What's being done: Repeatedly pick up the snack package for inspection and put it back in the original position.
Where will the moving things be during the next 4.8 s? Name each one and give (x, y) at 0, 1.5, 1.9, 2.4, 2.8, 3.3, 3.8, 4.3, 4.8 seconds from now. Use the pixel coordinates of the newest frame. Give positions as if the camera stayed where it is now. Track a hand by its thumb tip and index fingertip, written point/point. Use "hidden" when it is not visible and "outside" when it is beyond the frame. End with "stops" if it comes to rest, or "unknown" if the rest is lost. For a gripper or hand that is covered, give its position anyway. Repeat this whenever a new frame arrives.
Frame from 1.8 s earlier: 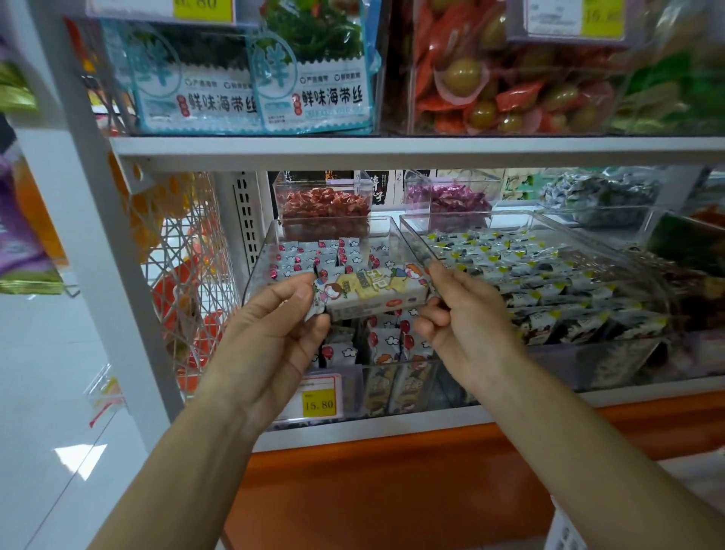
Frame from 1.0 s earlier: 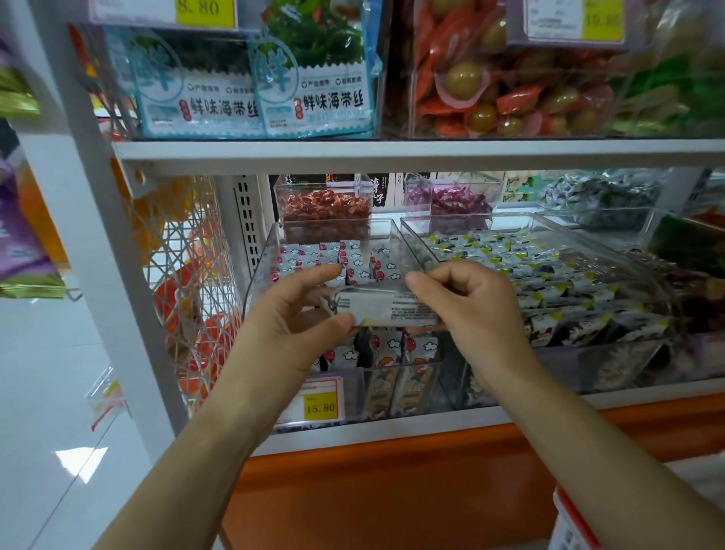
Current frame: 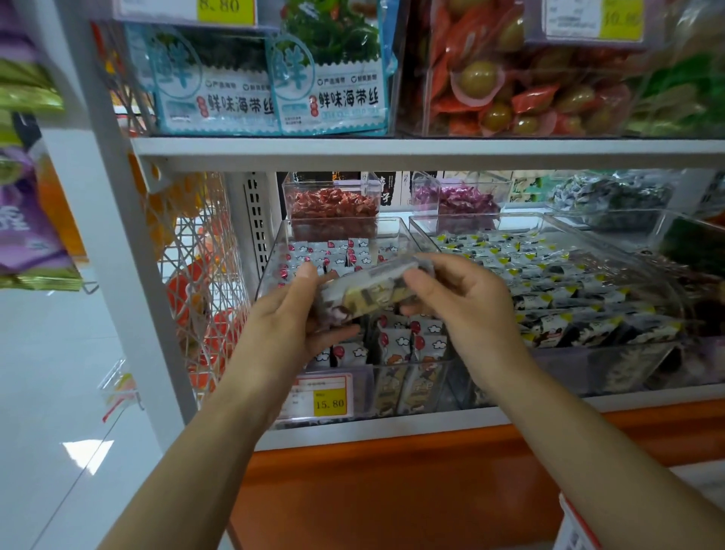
cartoon-printed snack bar packet: hidden (342, 288) (388, 268) (379, 297) (386, 288) (380, 290) (392, 294) (382, 288) (387, 300)
left hand: (313, 267)/(348, 287) (320, 314)/(317, 284) (324, 294)/(324, 248) (314, 289)/(333, 297) (322, 291)/(335, 284) (334, 289)/(332, 283) (340, 297)/(343, 281) (320, 282)/(334, 275) (348, 298)/(351, 278)
right hand: (406, 276)/(401, 258) (336, 278)/(339, 279) (437, 239)/(437, 244) (430, 280)/(425, 285) (438, 273)/(438, 277) (432, 283)/(416, 271) (442, 275)/(439, 289) (441, 279)/(434, 275) (421, 285)/(406, 263)

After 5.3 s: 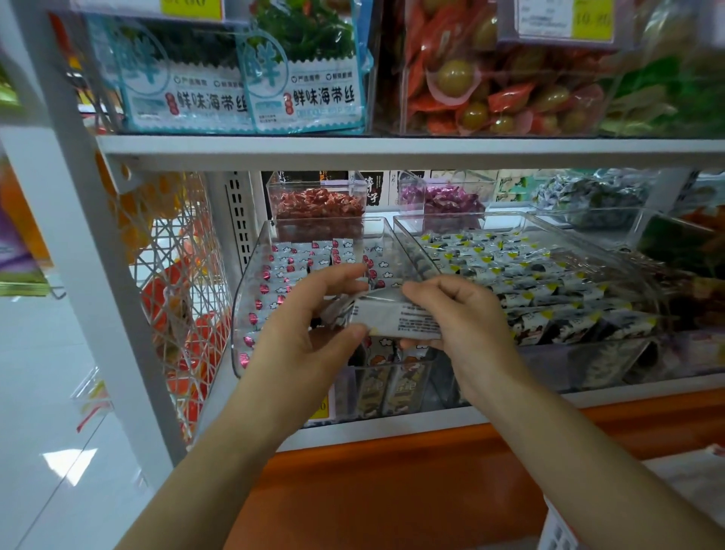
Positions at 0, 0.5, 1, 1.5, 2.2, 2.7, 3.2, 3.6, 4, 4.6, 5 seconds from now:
cartoon-printed snack bar packet: (385, 315) (392, 274) (399, 275) (346, 280) (326, 289) hidden hidden hidden hidden hidden hidden
cartoon-printed snack bar packet: hidden hidden hidden hidden hidden (323, 273) (368, 278) (369, 278) (362, 281) (379, 280) (387, 283)
left hand: (362, 322)/(373, 266) (309, 273)/(309, 238) (352, 304)/(343, 288) (343, 313)/(342, 307) (294, 305)/(301, 277) (283, 295)/(292, 264) (322, 279)/(320, 254) (308, 269)/(323, 286) (300, 270)/(300, 272) (329, 284)/(328, 272) (329, 287)/(336, 294)
right hand: (399, 286)/(399, 306) (419, 260)/(422, 244) (422, 261)/(434, 244) (324, 281)/(333, 259) (347, 269)/(321, 272) (325, 253)/(323, 256) (417, 262)/(416, 266) (422, 261)/(411, 272) (416, 264)/(405, 268) (430, 255)/(421, 270) (435, 254)/(432, 269)

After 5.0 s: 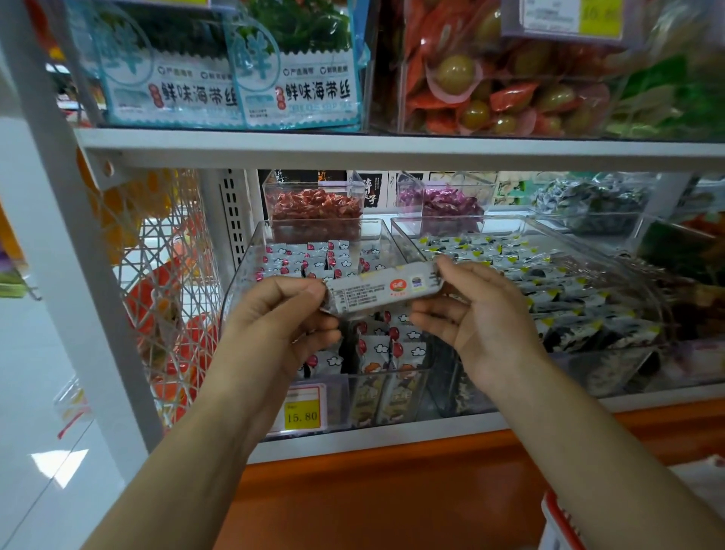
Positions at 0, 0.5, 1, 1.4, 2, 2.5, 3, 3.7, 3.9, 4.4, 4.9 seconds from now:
cartoon-printed snack bar packet: (383, 288) (370, 282) (373, 297) (392, 312) (395, 256) (390, 263) (329, 267) (317, 272) hidden hidden hidden
cartoon-printed snack bar packet: hidden hidden hidden hidden hidden hidden hidden hidden (317, 273) (356, 252) (365, 287)
left hand: (322, 291)/(329, 299) (321, 291)/(324, 274) (351, 313)/(349, 272) (383, 333)/(380, 280) (300, 250)/(301, 225) (348, 293)/(334, 278) (339, 315)/(342, 304) (318, 315)/(307, 309) (320, 316)/(307, 309) (294, 272)/(289, 241) (302, 266)/(327, 296)
right hand: (433, 258)/(430, 273) (426, 279)/(411, 243) (400, 275)/(389, 265) (405, 278)/(415, 301) (418, 258)/(432, 233) (403, 249)/(427, 236) (318, 272)/(322, 248) (338, 250)/(318, 253) (323, 273)/(324, 272) (396, 224)/(397, 230) (416, 271)/(408, 278)

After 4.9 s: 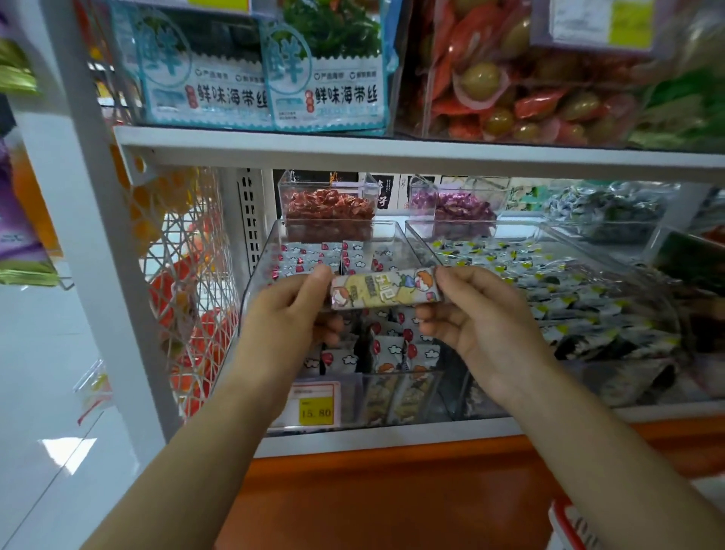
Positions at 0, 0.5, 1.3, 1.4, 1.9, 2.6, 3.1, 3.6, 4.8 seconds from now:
cartoon-printed snack bar packet: (383, 288) (389, 286) (408, 283) (406, 280) (391, 275) (387, 287) (406, 310) (384, 295) (375, 244)
left hand: (322, 265)/(345, 296) (332, 264)/(348, 258) (352, 288)/(356, 264) (343, 278)/(356, 278) (320, 258)/(344, 273) (351, 289)/(361, 267) (388, 323)/(388, 259) (350, 284)/(374, 276) (356, 292)/(348, 292)
right hand: (433, 274)/(425, 281) (445, 274)/(439, 282) (459, 269)/(453, 271) (459, 270)/(451, 271) (452, 273)/(445, 263) (431, 294)/(417, 265) (430, 276)/(426, 308) (397, 301)/(392, 270) (375, 224)/(392, 219)

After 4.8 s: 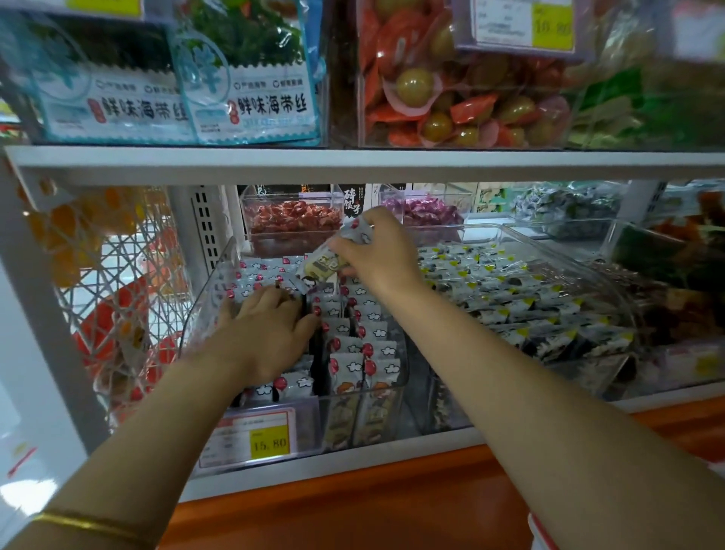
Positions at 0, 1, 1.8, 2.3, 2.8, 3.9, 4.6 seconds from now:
cartoon-printed snack bar packet: hidden (291, 272) (329, 290) (330, 311) (340, 307) (331, 312) (310, 309)
left hand: (314, 308)/(309, 307) (299, 323)/(288, 288) (269, 295)/(259, 266) (264, 304)/(268, 305) (279, 309)/(288, 293) (268, 299)/(280, 310) (241, 295)/(248, 307)
right hand: (329, 236)/(348, 230) (293, 257)/(290, 260) (381, 268)/(380, 276) (391, 295)/(385, 309) (401, 299)/(397, 299) (397, 292)/(388, 311) (380, 326)/(364, 293)

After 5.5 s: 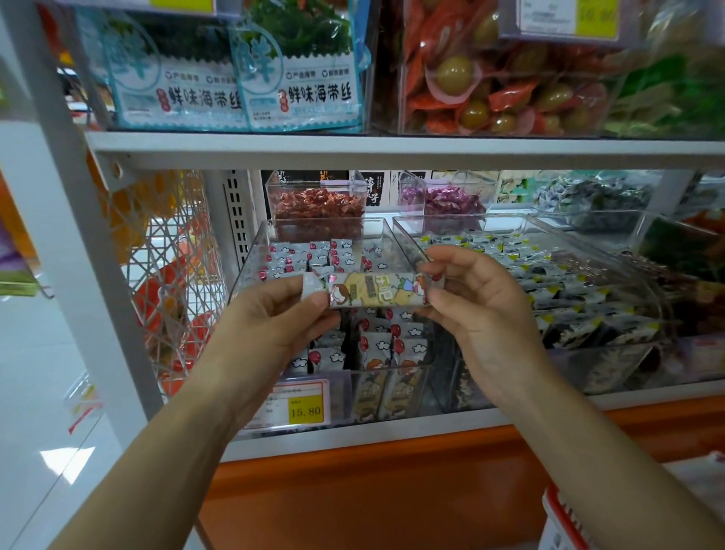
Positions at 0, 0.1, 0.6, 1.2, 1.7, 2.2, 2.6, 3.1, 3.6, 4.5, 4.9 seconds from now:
cartoon-printed snack bar packet: (372, 289) (371, 292) (372, 300) (392, 312) (393, 274) (374, 229) (330, 252) (319, 259) hidden hidden hidden
cartoon-printed snack bar packet: hidden hidden hidden hidden hidden hidden hidden hidden (318, 252) (368, 293) (367, 289)
left hand: (325, 298)/(345, 288) (325, 299)/(347, 288) (336, 302)/(333, 263) (362, 313)/(367, 272) (310, 261)/(305, 246) (351, 281)/(324, 286) (350, 287)/(330, 284) (337, 296)/(320, 273) (335, 289)/(319, 269) (311, 288)/(327, 293) (303, 281)/(322, 282)
right hand: (421, 294)/(423, 256) (420, 296)/(428, 249) (409, 288)/(396, 266) (421, 275)/(412, 300) (414, 276)/(416, 255) (385, 220)/(392, 216) (321, 245)/(327, 223) (319, 242)/(314, 251) (310, 232)/(317, 235) (421, 272)/(412, 280) (431, 273)/(419, 282)

